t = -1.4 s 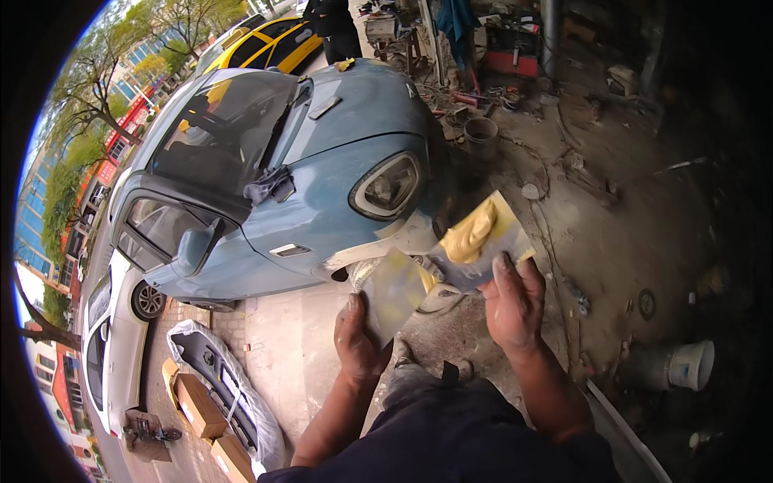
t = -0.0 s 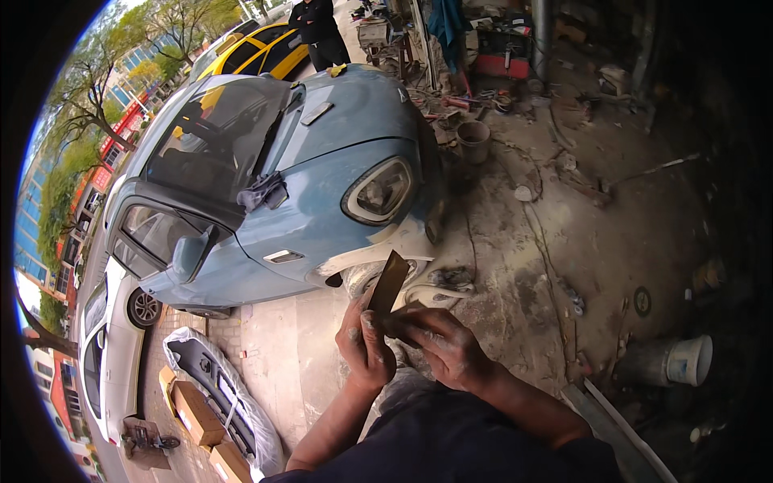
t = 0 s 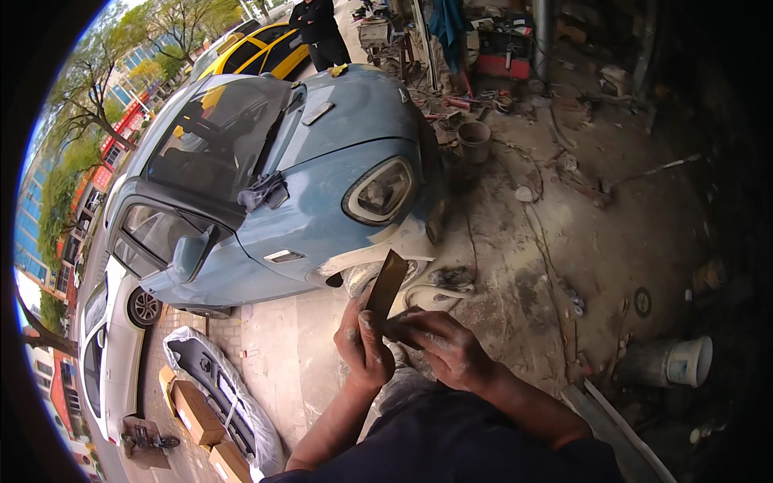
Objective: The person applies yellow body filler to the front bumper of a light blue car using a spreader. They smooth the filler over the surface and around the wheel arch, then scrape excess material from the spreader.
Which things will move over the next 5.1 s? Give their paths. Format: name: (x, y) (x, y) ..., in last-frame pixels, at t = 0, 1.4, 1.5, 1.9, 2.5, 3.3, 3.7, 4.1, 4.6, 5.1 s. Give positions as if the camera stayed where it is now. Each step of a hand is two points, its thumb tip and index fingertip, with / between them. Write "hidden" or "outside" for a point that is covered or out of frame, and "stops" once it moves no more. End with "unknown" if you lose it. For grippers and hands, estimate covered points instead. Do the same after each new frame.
metal spreader with yellow filler: (386, 287) (408, 295) (409, 295) (366, 279) (388, 304) (403, 265) (398, 281) (392, 298) (385, 278) (400, 282)
gray metal spreader: (403, 327) (449, 275) (439, 281) (419, 310) (429, 282) (418, 287) (471, 250) (428, 288) (414, 315) (412, 308)
left hand: (364, 313)/(375, 287) (386, 315)/(394, 292) (390, 315)/(397, 288) (332, 295)/(357, 273) (349, 297)/(375, 279) (392, 292)/(396, 264) (353, 286)/(374, 287) (352, 293)/(380, 275) (347, 292)/(375, 288) (385, 309)/(392, 285)
right hand: (425, 342)/(401, 329) (461, 274)/(447, 260) (450, 285)/(435, 269) (442, 315)/(426, 302) (458, 294)/(434, 272) (442, 306)/(414, 283) (486, 264)/(472, 245) (449, 298)/(428, 277) (427, 336)/(402, 320) (434, 322)/(415, 302)

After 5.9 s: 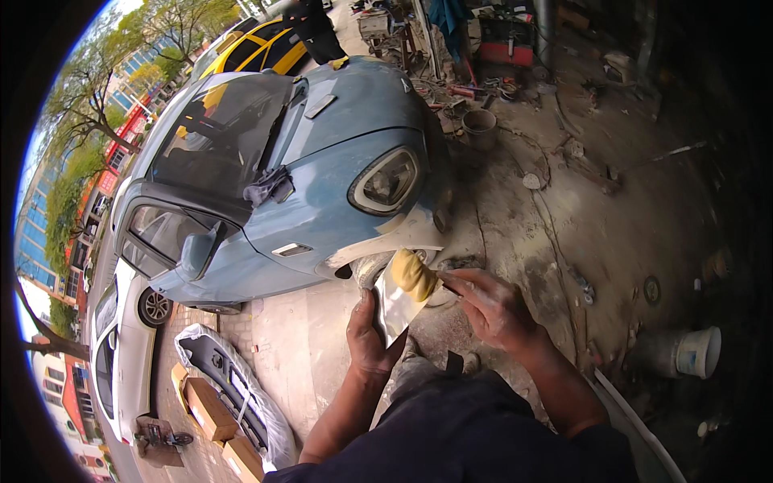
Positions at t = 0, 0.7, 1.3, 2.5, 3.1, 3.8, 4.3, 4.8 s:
metal spreader with yellow filler: (400, 299) (401, 271) (384, 268) (384, 270) (378, 277) (381, 290) (368, 268) (394, 265)
gray metal spreader: (442, 281) (466, 261) (408, 319) (411, 291) (395, 315) (419, 277) (422, 297) (403, 302)
left hand: (363, 289)/(389, 272) (367, 293)/(385, 277) (356, 290)/(375, 266) (343, 291)/(369, 274) (353, 307)/(369, 280) (338, 291)/(363, 270) (328, 282)/(354, 293) (369, 290)/(383, 269)
right hand: (466, 290)/(448, 266) (480, 262)/(468, 249) (434, 320)/(413, 312) (417, 323)/(391, 312) (421, 329)/(396, 317) (444, 293)/(421, 273) (440, 307)/(419, 291) (421, 311)/(402, 295)

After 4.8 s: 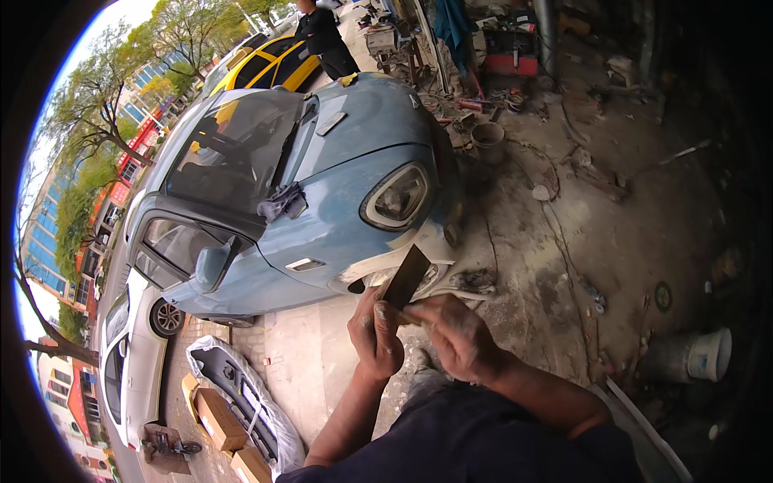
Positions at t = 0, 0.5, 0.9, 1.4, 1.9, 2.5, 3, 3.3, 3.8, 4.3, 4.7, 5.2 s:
metal spreader with yellow filler: (405, 279) (409, 299) (403, 292) (423, 285) (444, 258) (478, 204) (470, 135) (507, 123) (508, 113) (537, 141) (529, 135) (517, 118)
gray metal spreader: (413, 314) (465, 239) (437, 247) (470, 275) (506, 273) (519, 180) (495, 161) (532, 131) (529, 141) (557, 115) (551, 105) (545, 109)
left hand: (381, 303)/(394, 282) (363, 304)/(386, 297) (360, 296)/(385, 280) (396, 306)/(412, 287) (409, 268)/(432, 256) (444, 197)/(467, 194) (439, 137)/(459, 141) (500, 134)/(500, 123) (510, 111)/(506, 110) (514, 138)/(525, 137) (507, 131)/(520, 134) (506, 122)/(509, 124)
right hand: (431, 323)/(412, 307) (478, 257)/(460, 239) (471, 285)/(455, 257) (488, 292)/(473, 266) (522, 286)/(514, 264) (537, 202)/(522, 175) (512, 174)/(500, 155) (538, 130)/(529, 125) (547, 145)/(531, 135) (566, 122)/(554, 111) (565, 120)/(551, 103) (556, 113)/(546, 106)

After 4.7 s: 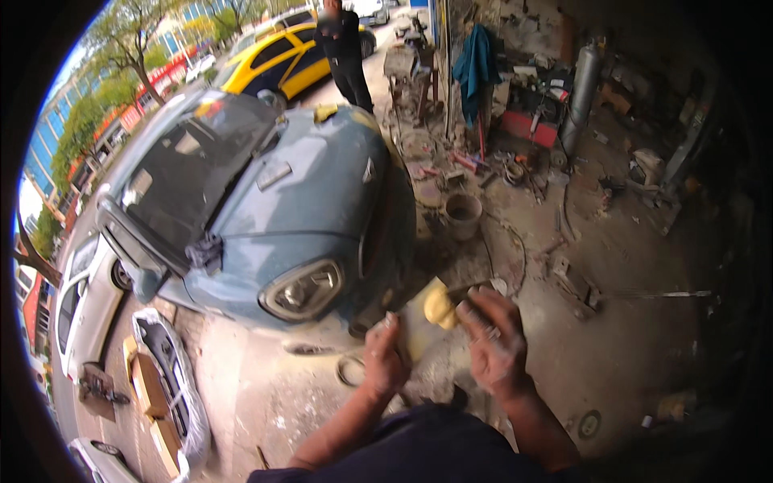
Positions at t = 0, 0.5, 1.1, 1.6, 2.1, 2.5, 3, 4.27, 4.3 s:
metal spreader with yellow filler: (423, 320) (398, 313) (376, 305) (381, 320) (362, 297) (353, 321) (387, 335) (370, 330) (369, 326)
gray metal spreader: (465, 303) (447, 311) (453, 302) (436, 310) (402, 331) (378, 349) (423, 312) (390, 329) (385, 332)
left hand: (390, 311)/(413, 312) (368, 325)/(386, 314) (328, 309)/(353, 314) (344, 314)/(367, 317) (327, 314)/(350, 317) (353, 335)/(363, 307) (346, 330)/(370, 323) (356, 343)/(370, 323) (354, 339)/(368, 321)
right hand: (475, 329)/(461, 306) (460, 324)/(451, 306) (461, 316)/(453, 303) (444, 326)/(426, 298) (417, 342)/(402, 327) (398, 361)/(379, 343) (430, 331)/(423, 309) (408, 337)/(397, 318) (402, 343)/(389, 324)

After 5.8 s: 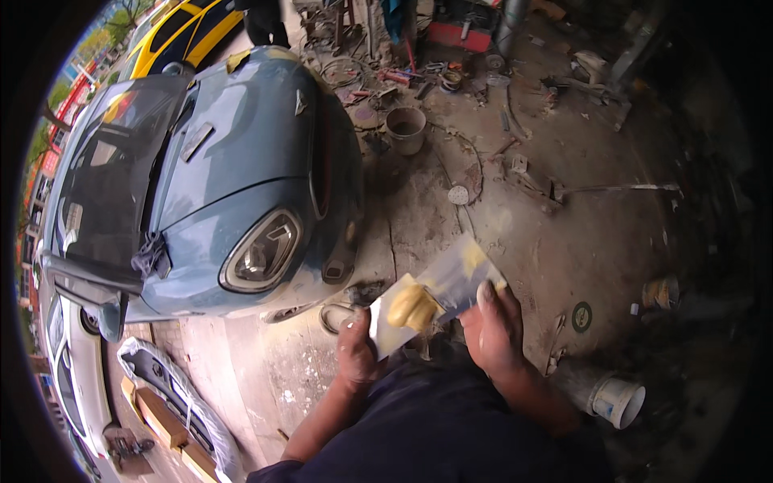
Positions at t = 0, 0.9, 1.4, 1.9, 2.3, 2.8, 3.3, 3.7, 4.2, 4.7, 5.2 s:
metal spreader with yellow filler: (402, 314) (433, 361) (484, 360) (496, 356) (496, 337) (475, 286) (455, 222) (472, 165) (446, 97) (408, 57) (393, 48)
gray metal spreader: (463, 275) (506, 327) (557, 350) (549, 345) (541, 340) (537, 275) (516, 214) (519, 155) (508, 129) (470, 90) (461, 52)
left hand: (357, 306)/(391, 292) (403, 369)/(424, 355) (450, 367)/(471, 352) (466, 357)/(489, 340) (469, 340)/(487, 325) (441, 283)/(467, 269) (421, 216)/(439, 206) (438, 154)/(457, 155) (417, 86)/(438, 94) (381, 54)/(399, 58) (374, 44)/(382, 44)
right hand: (483, 284)/(463, 280) (509, 319)/(513, 320) (557, 349)/(556, 348) (545, 361)/(542, 360) (543, 335)/(538, 335) (549, 266)/(541, 269) (526, 202)/(520, 212) (527, 144)/(518, 150) (516, 120)/(506, 120) (473, 81)/(466, 83) (466, 47)/(461, 49)

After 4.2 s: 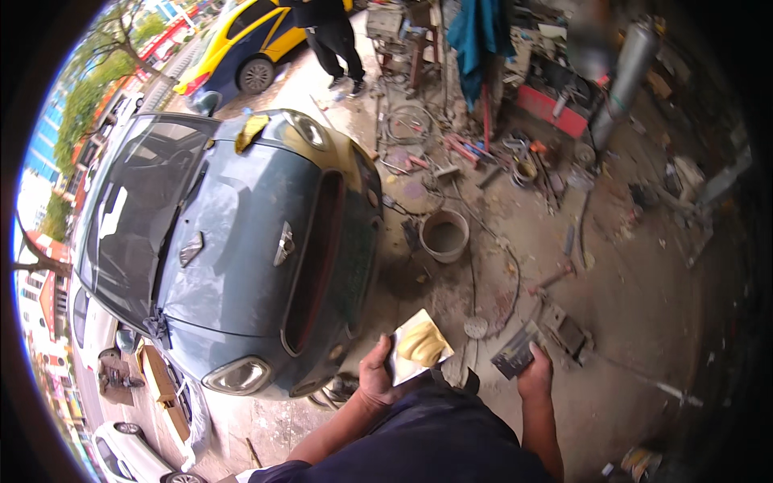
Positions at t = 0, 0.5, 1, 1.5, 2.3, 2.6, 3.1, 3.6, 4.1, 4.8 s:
metal spreader with yellow filler: (419, 347) (396, 260) (383, 229) (402, 203) (391, 253) (387, 262) (369, 280) (423, 238) (479, 164) (445, 104)
gray metal spreader: (518, 351) (505, 269) (526, 186) (541, 221) (537, 256) (533, 252) (526, 254) (518, 207) (489, 120) (451, 95)
left hand: (379, 330)/(418, 326) (352, 255)/(390, 245) (349, 229)/(372, 217) (367, 199)/(392, 189) (353, 255)/(377, 239) (348, 265)/(373, 248) (335, 284)/(356, 266) (384, 235)/(409, 221) (448, 163)/(464, 157) (420, 103)/(435, 103)
right hand: (535, 343)/(526, 333) (515, 257)/(507, 252) (535, 179)/(528, 177) (548, 212)/(542, 212) (545, 247)/(539, 244) (540, 244)/(534, 240) (533, 246)/(525, 243) (536, 194)/(521, 197) (498, 120)/(497, 125) (479, 106)/(473, 111)

